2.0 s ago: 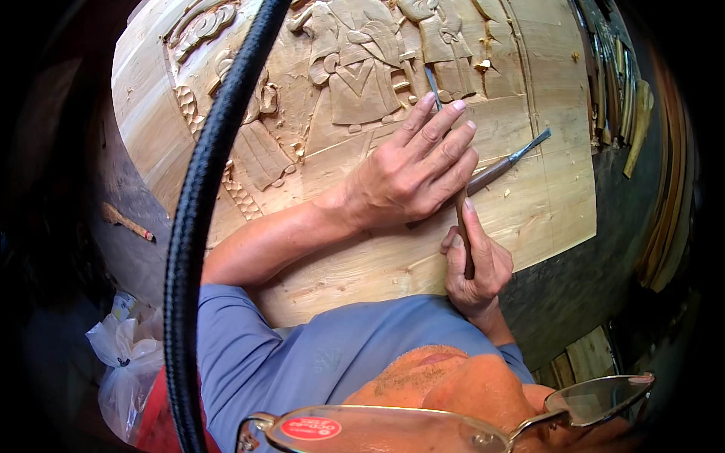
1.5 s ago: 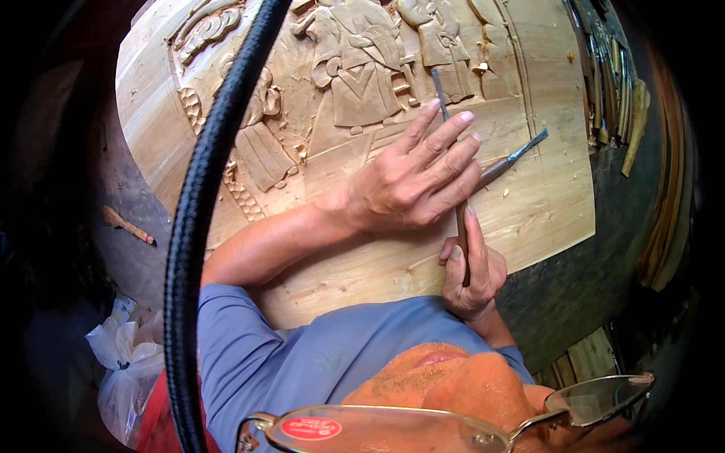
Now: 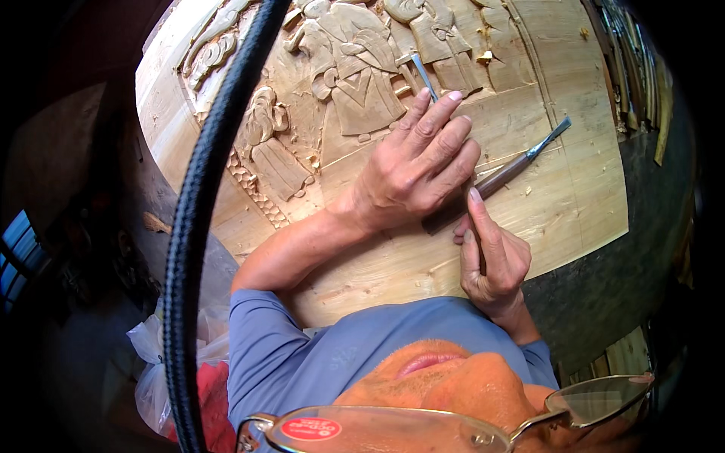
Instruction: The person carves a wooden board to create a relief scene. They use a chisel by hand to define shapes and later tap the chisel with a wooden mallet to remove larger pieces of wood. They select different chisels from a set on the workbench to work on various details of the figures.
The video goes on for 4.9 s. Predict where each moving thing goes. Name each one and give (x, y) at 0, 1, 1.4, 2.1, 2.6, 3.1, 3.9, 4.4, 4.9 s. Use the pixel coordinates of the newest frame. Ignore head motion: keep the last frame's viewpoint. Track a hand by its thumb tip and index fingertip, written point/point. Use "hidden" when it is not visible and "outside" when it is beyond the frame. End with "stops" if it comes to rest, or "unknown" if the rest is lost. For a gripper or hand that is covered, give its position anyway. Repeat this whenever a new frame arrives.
narrow chisel with brown wooden handle: (461, 162) (460, 164) (462, 163) (454, 146) (464, 169) (463, 164) (465, 167) (461, 154) (464, 163)
left hand: (463, 164)/(470, 142) (460, 163)/(468, 141) (458, 159)/(472, 137) (455, 147)/(464, 119) (468, 169)/(474, 145) (466, 165)/(472, 140) (464, 165)/(478, 141) (466, 157)/(475, 127) (468, 162)/(474, 134)
right hand: (475, 223)/(474, 189) (474, 221)/(473, 187) (477, 223)/(477, 184) (471, 206)/(469, 168) (482, 236)/(478, 195) (478, 229)/(474, 194) (479, 233)/(476, 193) (471, 224)/(471, 182) (466, 234)/(472, 195)

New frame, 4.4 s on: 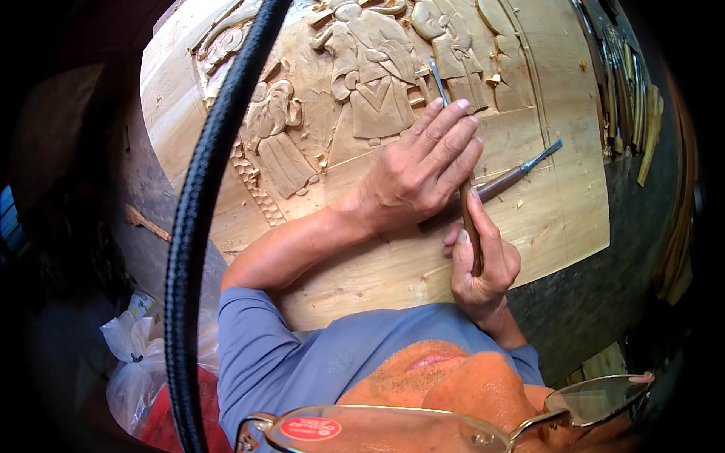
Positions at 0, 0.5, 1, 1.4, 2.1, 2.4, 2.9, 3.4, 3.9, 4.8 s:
narrow chisel with brown wooden handle: (461, 165) (463, 174) (459, 163) (470, 175) (470, 170) (464, 158) (532, 145) (469, 179) (458, 186) (456, 180)
left hand: (465, 169)/(477, 141) (466, 174)/(476, 148) (457, 164)/(471, 136) (458, 172)/(481, 143) (463, 171)/(475, 141) (467, 159)/(475, 126) (464, 215)/(483, 199) (460, 173)/(484, 148) (455, 167)/(459, 156) (443, 164)/(457, 148)
right hand: (465, 231)/(469, 192) (460, 242)/(469, 204) (455, 229)/(464, 191) (479, 236)/(479, 198) (484, 225)/(483, 192) (479, 217)/(482, 180) (516, 222)/(536, 187) (485, 243)/(492, 211) (468, 243)/(474, 213) (466, 238)/(471, 203)

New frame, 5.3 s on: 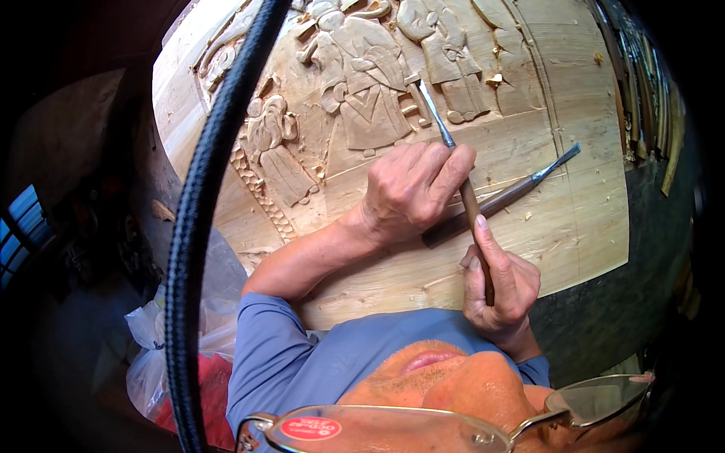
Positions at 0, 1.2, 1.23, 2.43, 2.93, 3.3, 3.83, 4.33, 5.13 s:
narrow chisel with brown wooden handle: (466, 188) (474, 193) (474, 193) (472, 184) (483, 191) (465, 185) (467, 184) (479, 166) (584, 85)
left hand: (454, 173)/(465, 151) (458, 180)/(474, 158) (458, 179)/(474, 157) (456, 178)/(470, 154) (461, 186)/(483, 161) (452, 177)/(468, 150) (457, 172)/(466, 144) (457, 164)/(474, 123) (475, 217)/(469, 191)
right hand: (482, 254)/(480, 217) (483, 254)/(486, 221) (484, 253)/(486, 219) (482, 250)/(486, 208) (482, 265)/(493, 220) (463, 262)/(476, 209) (465, 254)/(476, 204) (476, 234)/(491, 190) (582, 126)/(599, 98)

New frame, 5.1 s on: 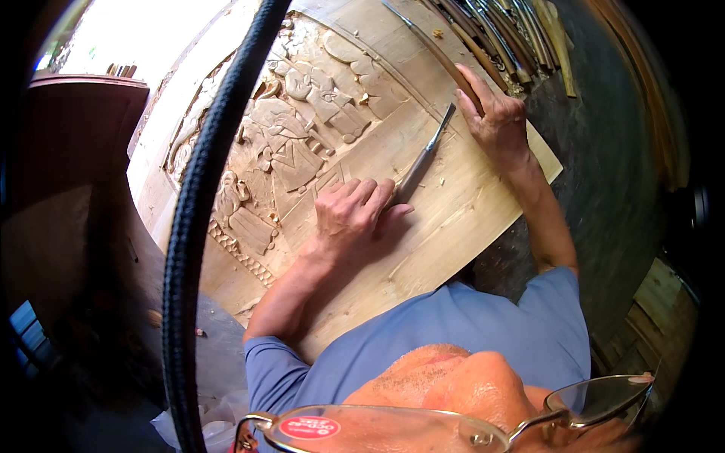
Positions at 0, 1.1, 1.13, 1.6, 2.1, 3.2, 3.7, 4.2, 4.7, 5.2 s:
narrow chisel with brown wooden handle: (445, 61) (375, 135) (378, 134) (440, 109) (429, 114) (468, 113) (471, 110) (470, 121) stops
flat chisel with dark wooden handle: (417, 170) (388, 217) (388, 217) (388, 217) (381, 211) (376, 219) (376, 219) (380, 212) (368, 247) (368, 247)
left hand: (405, 205)/(390, 188) (368, 160)/(348, 127) (374, 158)/(355, 124) (381, 161)/(374, 130) (398, 200)/(394, 172) (451, 141)/(450, 126) (441, 148)/(430, 127) (389, 211)/(371, 206) (395, 190)/(385, 172) (396, 169)/(383, 140)
right hand: (459, 92)/(458, 62) (418, 177)/(406, 153) (418, 177)/(408, 153) (461, 154)/(460, 115) (502, 68)/(501, 56) (517, 38)/(517, 36) (533, 52)/(535, 50) (531, 42)/(536, 47) (550, 44)/(558, 45) (471, 189)/(455, 168)

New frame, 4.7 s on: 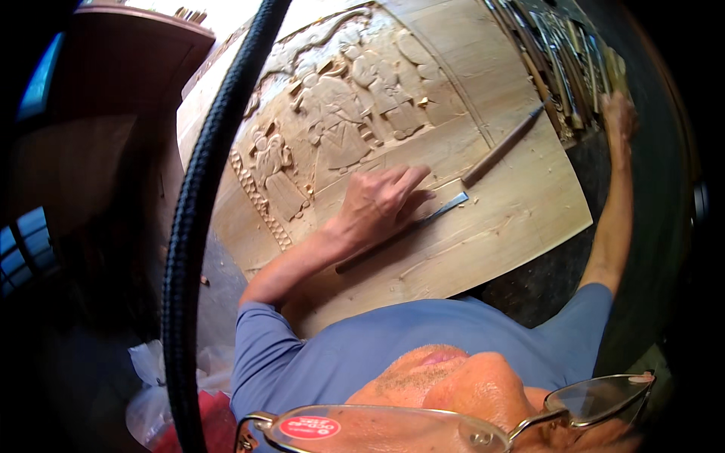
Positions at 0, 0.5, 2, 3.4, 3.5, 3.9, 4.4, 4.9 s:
bright-bladed chisel with tan wooden handle: hidden (448, 153) (423, 171) (426, 171) (425, 171) (426, 166) (422, 159) (421, 168)
left hand: (432, 197)/(427, 178) (439, 177)/(436, 145) (421, 156)/(424, 130) (424, 155)/(422, 137) (424, 155)/(422, 137) (424, 152)/(422, 133) (427, 147)/(419, 129) (436, 162)/(421, 137)
right hand: (610, 100)/(618, 103) (503, 215)/(494, 191) (443, 222)/(434, 186) (452, 223)/(440, 190) (452, 223)/(441, 190) (455, 217)/(441, 183) (450, 211)/(436, 181) (442, 218)/(433, 179)

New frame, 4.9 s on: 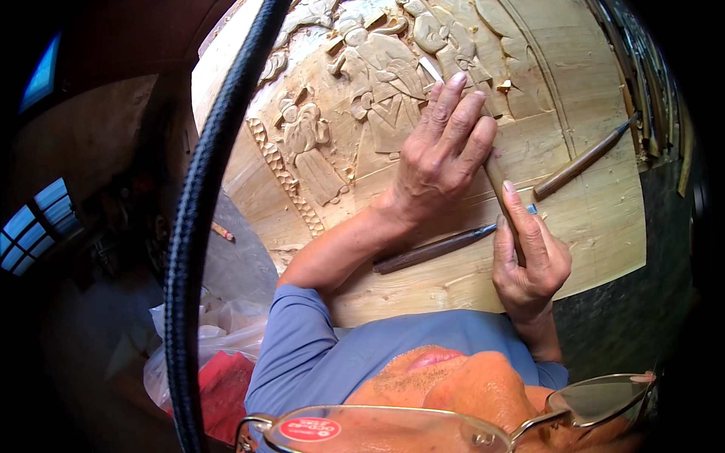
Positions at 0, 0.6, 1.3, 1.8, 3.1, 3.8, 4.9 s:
bright-bladed chisel with tan wooden handle: (488, 159) (490, 158) (490, 159) (488, 154) (482, 144) (475, 126) (479, 142)
left hand: (499, 151)/(488, 123) (492, 143)/(490, 121) (489, 139)/(490, 121) (486, 134)/(489, 116) (472, 124)/(479, 104) (472, 108)/(476, 91) (490, 146)/(471, 91)
right hand: (504, 215)/(509, 179) (503, 216)/(509, 180) (509, 218)/(512, 183) (501, 210)/(505, 173) (495, 196)/(497, 162) (491, 183)/(494, 151) (498, 201)/(499, 160)

